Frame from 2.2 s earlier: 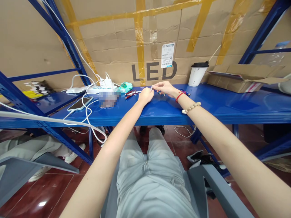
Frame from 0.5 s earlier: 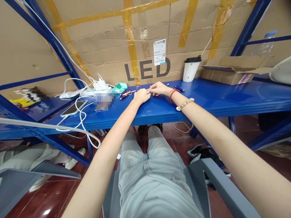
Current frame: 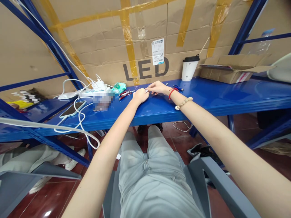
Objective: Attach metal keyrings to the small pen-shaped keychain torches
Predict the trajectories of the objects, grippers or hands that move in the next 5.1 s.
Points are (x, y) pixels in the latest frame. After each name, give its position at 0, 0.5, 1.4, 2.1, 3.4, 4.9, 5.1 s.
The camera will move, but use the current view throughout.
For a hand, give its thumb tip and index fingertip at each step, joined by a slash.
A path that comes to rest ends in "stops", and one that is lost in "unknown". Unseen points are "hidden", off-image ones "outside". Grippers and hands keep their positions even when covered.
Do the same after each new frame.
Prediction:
right hand: (144, 90)/(146, 92) (145, 90)/(146, 92) (145, 90)/(147, 93) (145, 89)/(147, 92) (144, 86)/(145, 88) (146, 84)/(146, 85) (145, 85)/(146, 86)

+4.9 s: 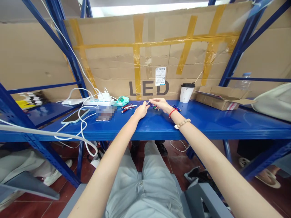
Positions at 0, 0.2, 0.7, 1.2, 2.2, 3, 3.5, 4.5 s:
right hand: (149, 101)/(149, 102) (148, 102)/(148, 102) (148, 102)/(148, 102) (148, 103)/(148, 104) (147, 102)/(148, 104) (148, 108)/(149, 108) (144, 106)/(148, 113) (150, 103)/(151, 103)

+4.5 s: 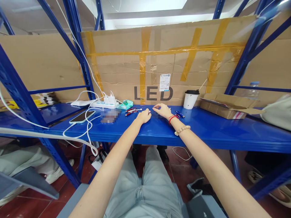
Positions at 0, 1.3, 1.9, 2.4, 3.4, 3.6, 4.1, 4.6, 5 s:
right hand: (154, 108)/(154, 108) (152, 108)/(151, 107) (151, 110)/(152, 109) (144, 109)/(143, 106) (147, 110)/(148, 109) stops

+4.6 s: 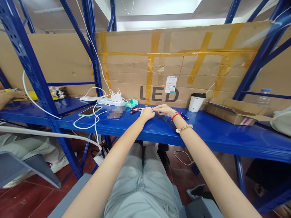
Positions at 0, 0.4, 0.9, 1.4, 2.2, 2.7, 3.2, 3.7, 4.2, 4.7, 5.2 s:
right hand: (152, 109)/(152, 110) (152, 108)/(152, 108) (150, 107)/(152, 109) (150, 109)/(154, 110) (153, 110)/(153, 109) (153, 111)/(151, 109) (154, 109)/(154, 108) (155, 111)/(156, 104) (154, 108)/(154, 105) (153, 107)/(152, 108) (152, 106)/(151, 107)

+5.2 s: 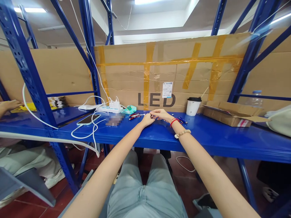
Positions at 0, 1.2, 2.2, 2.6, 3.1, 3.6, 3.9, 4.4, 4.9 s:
right hand: (150, 113)/(149, 114) (148, 115)/(150, 117) (150, 118)/(150, 119) stops

